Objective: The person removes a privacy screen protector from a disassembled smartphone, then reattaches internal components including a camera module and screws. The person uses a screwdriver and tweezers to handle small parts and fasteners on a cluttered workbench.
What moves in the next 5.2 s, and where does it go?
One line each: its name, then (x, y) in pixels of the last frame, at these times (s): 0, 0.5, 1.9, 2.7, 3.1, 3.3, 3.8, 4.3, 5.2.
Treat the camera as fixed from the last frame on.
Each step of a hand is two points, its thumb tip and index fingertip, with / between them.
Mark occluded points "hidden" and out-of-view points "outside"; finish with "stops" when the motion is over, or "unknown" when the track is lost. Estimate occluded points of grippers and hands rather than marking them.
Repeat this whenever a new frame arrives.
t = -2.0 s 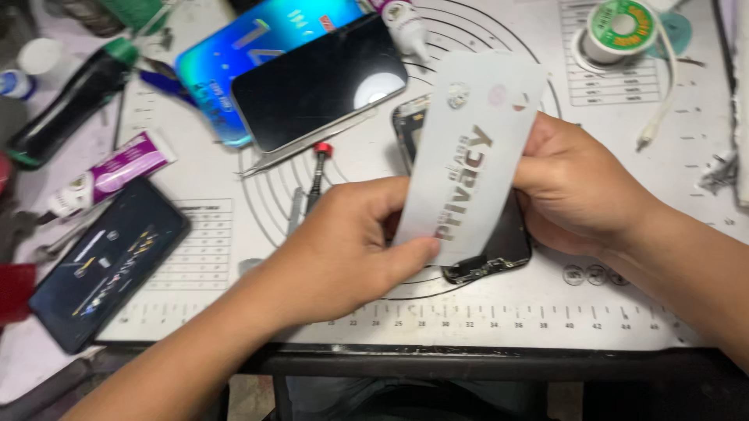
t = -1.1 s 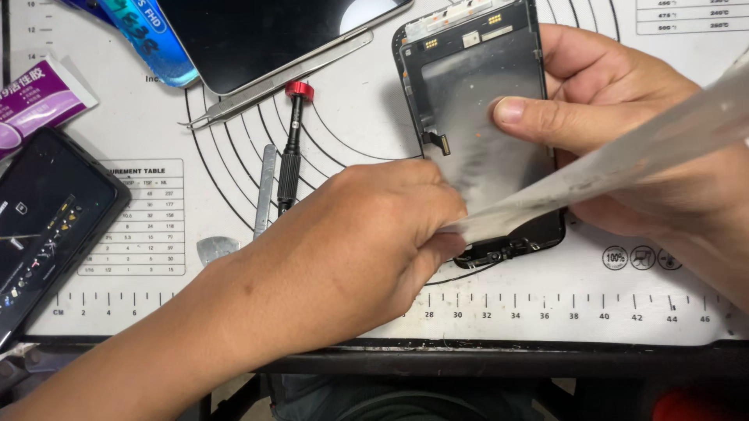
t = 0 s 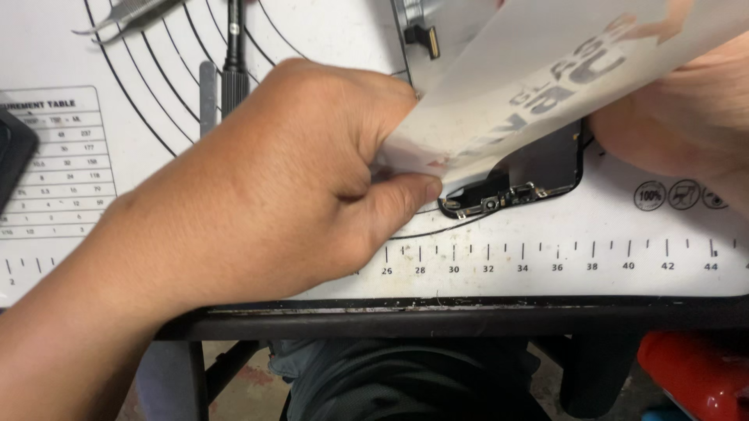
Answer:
white Privacy glass card: (550, 70) (516, 74) (480, 57) (486, 55) (472, 46) (458, 31) (461, 20) (482, 23) outside
old phone display with metal backing: (532, 158) (542, 146) (540, 119) (542, 120) (551, 100) (553, 91) (550, 63) (555, 93) (520, 35)
small black sensor flex cable: (489, 196) (488, 189) (491, 186) (490, 188) (487, 187) (486, 186) (487, 183) (485, 185) (448, 159)
left hand: (433, 190)/(413, 197) (427, 186)/(414, 189) (431, 186)/(421, 200) (439, 191)/(427, 192) (447, 192)/(442, 174) (449, 186)/(439, 178) (458, 189)/(442, 182) (471, 188)/(438, 194) (397, 160)/(395, 162)
right hand: (562, 27)/(548, 29) (578, 14)/(566, 16) outside/(484, 17) outside/(470, 25) outside/(494, 4) outside outside outside outside

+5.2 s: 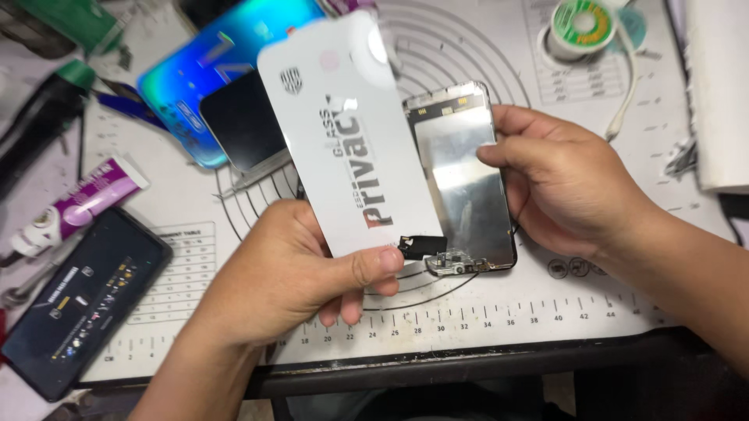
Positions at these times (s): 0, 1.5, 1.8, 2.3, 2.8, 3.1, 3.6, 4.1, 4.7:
white Privacy glass card: (349, 140) (345, 152) (135, 117) outside (100, 141) stops
old phone display with metal backing: (462, 178) (542, 162) stops
small black sensor flex cable: (433, 253) (429, 235) (458, 278) (479, 315) (453, 365) (458, 351) (415, 294) (438, 272) (420, 241)
new black phone display with red and yellow stickers: (240, 120) (240, 120) (240, 120) (240, 120) (240, 120) (240, 120) (240, 120) (290, 105) (295, 107)
silver phone body: (242, 126) (242, 126) (242, 126) (242, 126) (242, 126) (242, 126) (242, 126) (295, 113) (300, 114)
left hand: (396, 255)/(395, 256) (405, 247)/(406, 248) (259, 203)/(267, 207) (54, 182)/(60, 193) (407, 370)/(408, 341) (450, 372)/(436, 348) (403, 302)/(401, 291) (425, 280)/(424, 276) (410, 246)/(412, 240)
right hand: (484, 138)/(450, 121) (454, 236)/(454, 239) (485, 280)/(489, 273) (502, 306)/(542, 328) (476, 362)/(492, 353) (461, 368)/(478, 356) (576, 160)/(577, 111) (400, 125)/(323, 30) (403, 120)/(316, 32)

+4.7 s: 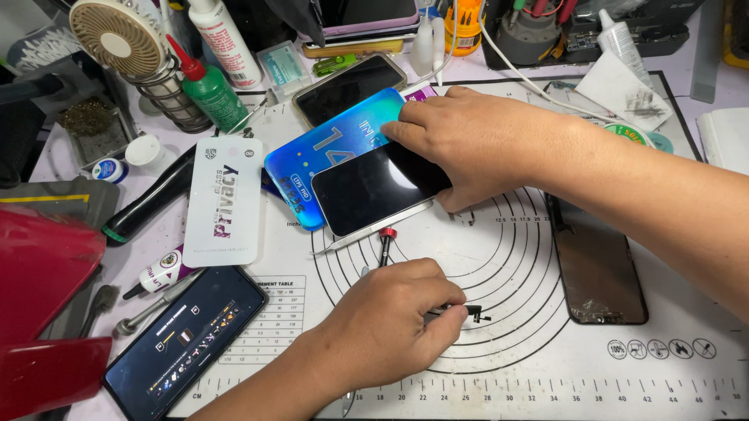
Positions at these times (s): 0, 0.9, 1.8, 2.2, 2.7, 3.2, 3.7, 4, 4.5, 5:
small black sensor flex cable: (470, 312) (443, 284) (377, 154) (376, 164) (374, 170) stops
new black phone display with red and yellow stickers: (378, 187) (411, 159) (489, 329) (482, 332) (477, 331) (480, 334) (479, 332) (481, 331) (491, 326) (492, 315)
silver phone body: (380, 193) (410, 172) (488, 334) (482, 336) (477, 335) (480, 337) (479, 336) (481, 335) (492, 333) (480, 341)
black screwdriver with red cap: (384, 249) (384, 249) (384, 249) (384, 249) (384, 249) (384, 249) (384, 249) (391, 238) (308, 295) hidden
left hand: (460, 316)/(461, 310) (425, 284)/(427, 277) (368, 148)/(368, 137) (371, 179)/(368, 157) (329, 292)/(323, 266) (325, 263)/(333, 235) (364, 260)/(355, 245) (379, 268)/(378, 240) (309, 320)/(303, 304) (335, 249)/(334, 242)
right hand: (452, 199)/(385, 125) (492, 183)/(443, 119) (544, 364)/(487, 257) (528, 372)/(503, 265) (546, 376)/(512, 271) (551, 376)/(512, 277) (557, 378)/(509, 274) (558, 376)/(514, 274) (576, 353)/(523, 257) (572, 325)/(521, 258)

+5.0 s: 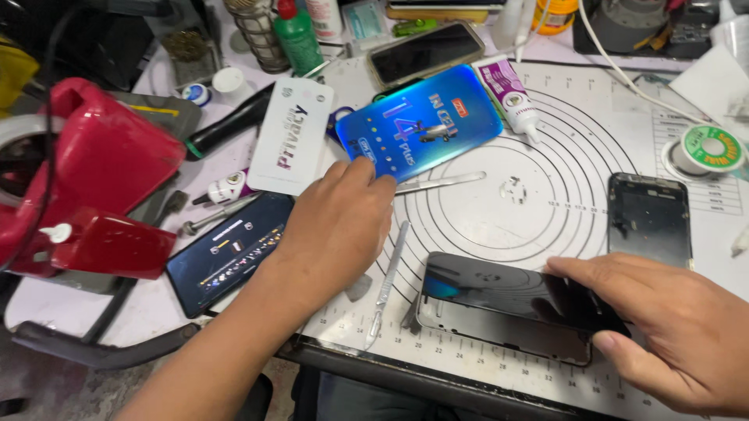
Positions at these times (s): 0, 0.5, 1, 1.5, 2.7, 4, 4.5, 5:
new black phone display with red and yellow stickers: (521, 296) (511, 275) (515, 276) (535, 271) (512, 262) (536, 270) (534, 266) (539, 262)
curved metal tweezers: (435, 182) (433, 179) (418, 178) (289, 199) (452, 284) (484, 278) (482, 283) hidden
left hand: (376, 209)/(376, 203) (366, 217)/(372, 207) (353, 212)/(364, 199) (216, 194)/(201, 170) (413, 316)/(410, 286) (393, 319)/(402, 300) (409, 308)/(401, 301) (387, 324)/(401, 290)
right hand: (602, 336)/(562, 259) (607, 303)/(569, 246) (601, 301)/(577, 248) (610, 304)/(596, 239) (592, 309)/(582, 228) (618, 300)/(609, 229) (614, 296)/(608, 223) (613, 294)/(611, 222)

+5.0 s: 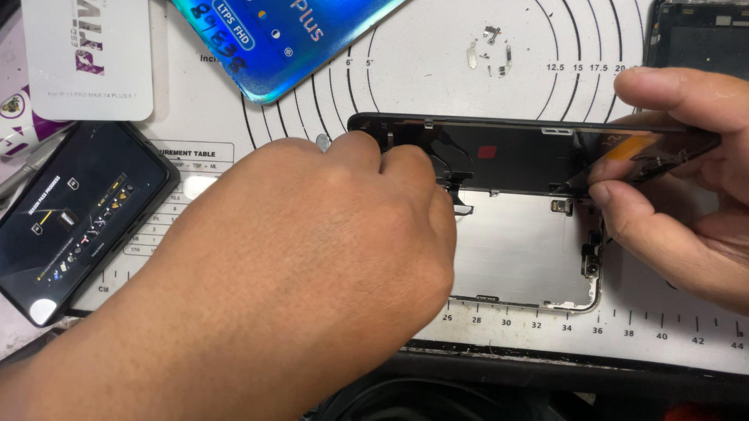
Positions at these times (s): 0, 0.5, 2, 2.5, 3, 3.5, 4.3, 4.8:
new black phone display with red and yellow stickers: (527, 154) (517, 155) (493, 175) (374, 245) (288, 276) (381, 289) (439, 266) (262, 252)
silver phone body: (509, 251) (509, 251) (509, 251) (509, 251) (464, 223) (688, 90) (666, 80) (721, 94)
curved metal tweezers: hidden hidden (257, 53) (236, 175) (229, 216) (322, 233) (345, 261) (156, 278)
razor blade: (354, 275) (354, 275) (354, 275) hidden hidden hidden hidden (388, 204)
left hand: (342, 269)/(354, 224) (348, 276)/(337, 242) (380, 161)/(336, 90) (351, 215)/(355, 184) (256, 257)/(258, 183) (347, 280)/(334, 165) (402, 279)/(336, 185) (225, 281)/(145, 229)
right hand: (617, 182)/(629, 85) (608, 183)/(619, 83) (605, 190)/(584, 91) (544, 256)/(531, 101) (499, 280)/(494, 136) (674, 163)/outside (641, 149)/outside (418, 198)/(389, 177)

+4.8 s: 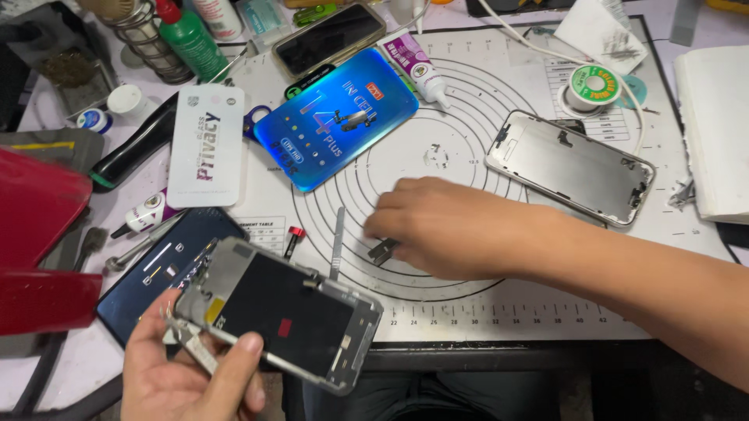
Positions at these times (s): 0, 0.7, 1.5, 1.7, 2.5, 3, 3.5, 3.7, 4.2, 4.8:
white Privacy glass card: (207, 146) (207, 146) (207, 146) (207, 146) (191, 139) stops
small black sensor flex cable: (353, 120) (353, 120) (353, 120) (353, 120) (363, 125) (425, 138) (428, 198) (431, 224) (434, 219) (424, 231)
new black phone display with red and yellow stickers: (281, 313) (416, 307) (463, 274) (459, 277) (469, 280) stops
curved metal tweezers: (193, 339) (343, 318) (333, 291) (248, 176) stops
razor blade: (383, 249) (489, 56) (506, 53) stops
left hand: (247, 344)/(183, 301) (393, 328)/(334, 269) (373, 284)/(335, 237) (273, 193)/(255, 164) (259, 163)/(248, 151) (418, 153)/(417, 141) (431, 213)/(423, 218) (433, 233)/(425, 236) (437, 241)/(420, 239) (404, 218)/(403, 203)
right hand: (406, 255)/(382, 240) (489, 74)/(488, 45) (489, 339)/(502, 239) (480, 327)/(494, 231) (390, 129)/(385, 118) (457, 158)/(454, 160) (486, 208)/(475, 178) (478, 228)/(460, 200) (458, 232)/(452, 224) (454, 222)/(456, 228)

